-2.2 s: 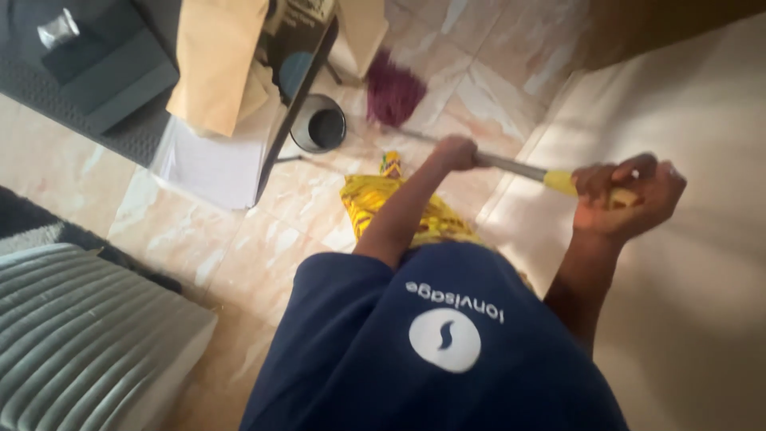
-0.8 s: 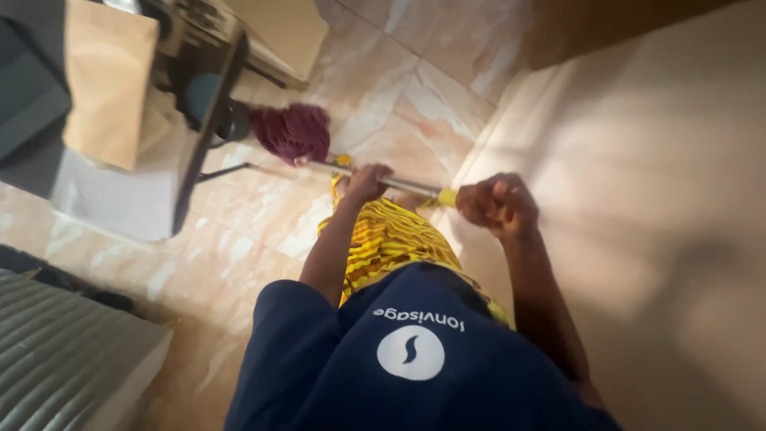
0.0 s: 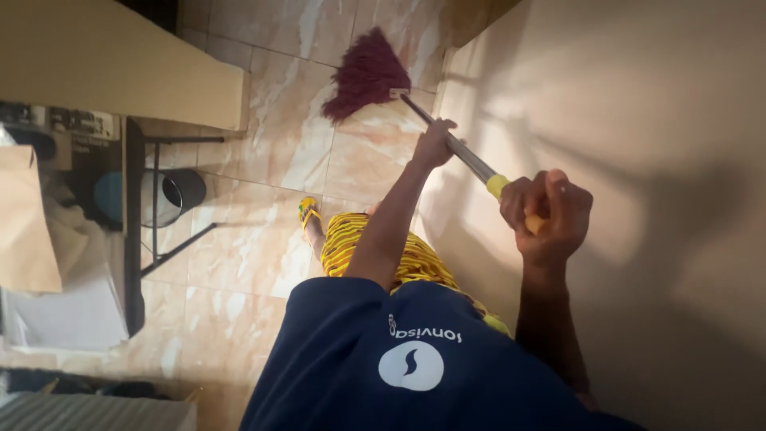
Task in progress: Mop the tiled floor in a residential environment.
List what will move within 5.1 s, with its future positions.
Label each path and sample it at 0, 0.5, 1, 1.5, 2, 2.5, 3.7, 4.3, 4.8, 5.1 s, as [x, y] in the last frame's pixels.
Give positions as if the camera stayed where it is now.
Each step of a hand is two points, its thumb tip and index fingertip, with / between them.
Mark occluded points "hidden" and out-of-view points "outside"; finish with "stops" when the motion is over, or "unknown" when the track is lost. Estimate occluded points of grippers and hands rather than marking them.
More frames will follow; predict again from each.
mop with purple strings and yellow-tipped metal handle: [458, 148] [443, 215] [363, 218] [316, 214] [385, 279] [435, 342] [288, 336] [217, 357] [195, 376] [204, 384]
left hand: [465, 141]/[454, 126] [447, 214]/[435, 205] [373, 209]/[366, 201] [329, 211]/[320, 190] [389, 253]/[394, 241] [446, 307]/[439, 290] [314, 290]/[305, 283] [260, 304]/[253, 295] [231, 340]/[227, 332] [239, 338]/[236, 328]
right hand: [564, 175]/[536, 220] [631, 283]/[558, 289] [501, 298]/[455, 301] [446, 249]/[395, 246] [477, 379]/[435, 384] outside outside outside [148, 402]/[161, 406] outside

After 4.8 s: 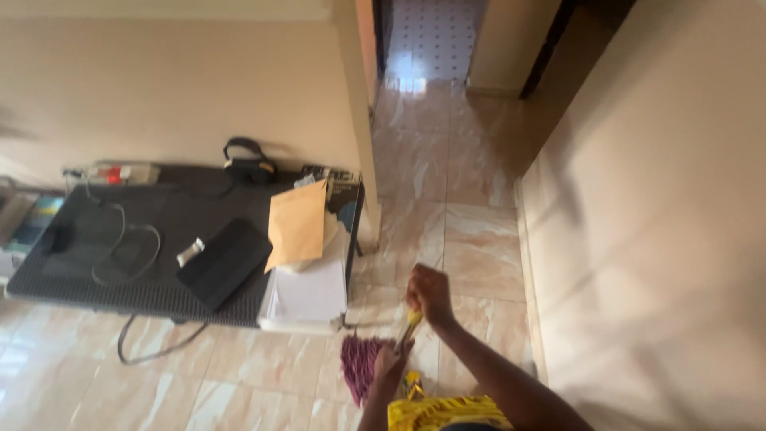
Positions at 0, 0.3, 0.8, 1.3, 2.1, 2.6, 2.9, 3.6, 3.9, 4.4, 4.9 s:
mop with purple strings and yellow-tipped metal handle: [403, 339] [405, 361] [496, 372] [572, 351] outside outside outside outside [571, 375] [518, 366] [429, 394]
left hand: [414, 341]/[402, 350] [407, 369]/[402, 363] [475, 369]/[470, 361] [544, 344]/[538, 335] outside [502, 430]/[494, 420] outside/[469, 418] outside/[565, 430] [556, 365]/[555, 361] [505, 357]/[498, 360] [425, 384]/[419, 386]
right hand: [412, 276]/[415, 290] [422, 301]/[420, 329] [580, 340]/[586, 372] [717, 366]/[720, 407] outside outside outside outside outside [646, 406]/[639, 387] [532, 405]/[527, 398]

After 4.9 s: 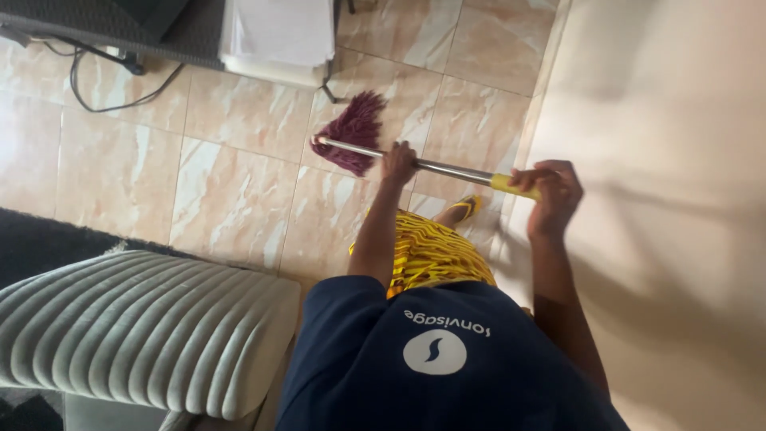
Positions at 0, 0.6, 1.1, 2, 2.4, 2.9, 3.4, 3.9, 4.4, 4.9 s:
mop with purple strings and yellow-tipped metal handle: [425, 165] [397, 184] [533, 200] [565, 250] [456, 232] [323, 201] [216, 135] [118, 69] [42, 93] [72, 140]
left hand: [417, 162]/[412, 162] [394, 183]/[382, 179] [517, 192]/[505, 191] [553, 250]/[536, 236] [451, 224]/[449, 219] [342, 186]/[329, 180] [256, 133]/[248, 126] [168, 73]/[155, 60] [117, 98]/[107, 95] [135, 147]/[131, 143]
right hand: [540, 175]/[537, 168] [493, 164]/[482, 161] [707, 233]/[662, 245] outside/[733, 321] [619, 298]/[584, 287] [359, 249]/[343, 244] [211, 177]/[206, 179] [84, 87]/[87, 97] outside [39, 127]/[28, 133]

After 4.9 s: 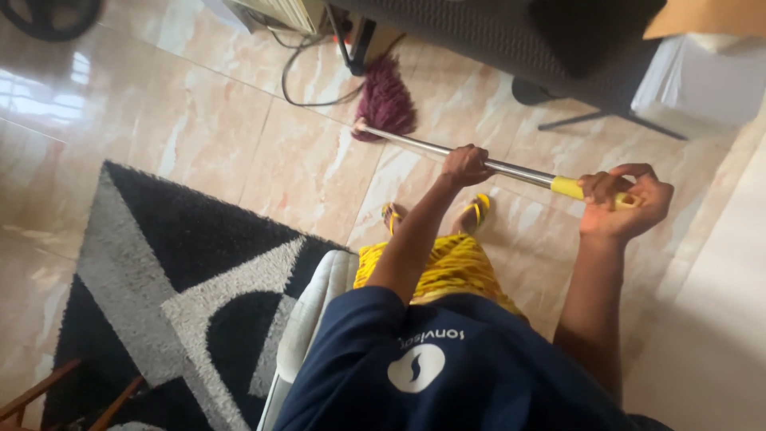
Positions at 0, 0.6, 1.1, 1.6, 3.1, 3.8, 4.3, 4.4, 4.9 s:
mop with purple strings and yellow-tipped metal handle: [496, 166] [407, 157] [358, 147] [351, 171] [616, 223] [643, 236] [520, 201] [505, 195] [423, 177]
left hand: [495, 172]/[482, 166] [405, 154]/[395, 154] [367, 139]/[350, 147] [351, 157]/[345, 172] [590, 217]/[576, 212] [616, 231]/[593, 228] [511, 191]/[500, 190] [499, 185]/[489, 183] [413, 167]/[414, 165]
right hand: [654, 180]/[619, 180] [499, 167]/[479, 174] [437, 127]/[418, 140] [414, 105]/[389, 132] outside outside [600, 300]/[602, 298] [591, 290]/[587, 289] [519, 228]/[510, 216]

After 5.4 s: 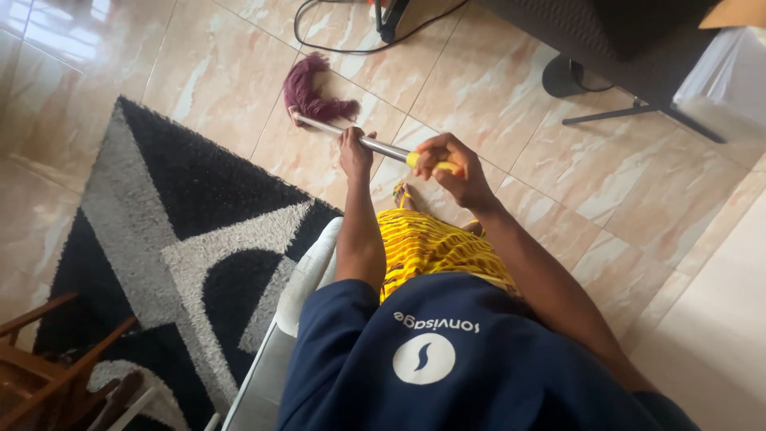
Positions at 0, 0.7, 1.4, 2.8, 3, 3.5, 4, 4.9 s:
mop with purple strings and yellow-tipped metal handle: [377, 146] [486, 189] [689, 244] [510, 259] [558, 275] [677, 319] [575, 298] [608, 303]
left hand: [375, 135]/[362, 136] [458, 184]/[452, 181] [643, 228]/[644, 219] [475, 232]/[470, 229] [526, 250]/[514, 244] [633, 293]/[621, 287] [539, 276]/[535, 269] [556, 282]/[554, 275]
right hand: [434, 170]/[423, 149] [634, 181]/[599, 206] outside [644, 291]/[620, 306] [729, 319]/[702, 330] outside [735, 343]/[721, 361] outside

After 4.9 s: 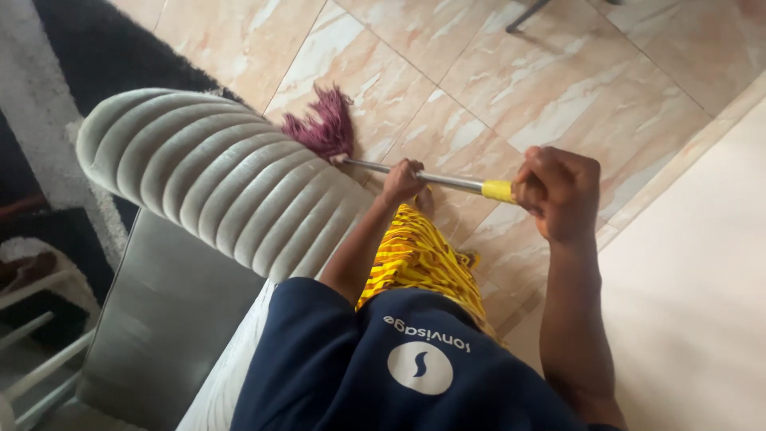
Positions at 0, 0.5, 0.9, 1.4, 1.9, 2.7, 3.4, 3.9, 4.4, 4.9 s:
mop with purple strings and yellow-tipped metal handle: [430, 177] [556, 233] [644, 298] [625, 361] [561, 327] [459, 253] [594, 358] [584, 316] [494, 233] [446, 250]
left hand: [423, 178]/[422, 170] [528, 208]/[528, 205] [614, 263]/[619, 248] [594, 335]/[586, 316] [544, 317]/[545, 298] [446, 238]/[440, 217] [570, 324]/[572, 319] [559, 279]/[566, 278] [489, 209]/[483, 202] [439, 227]/[433, 222]
right hand: [534, 151]/[527, 181] [668, 320]/[647, 337] outside outside outside [560, 330]/[545, 345] outside outside [584, 338]/[562, 344] [551, 311]/[536, 325]

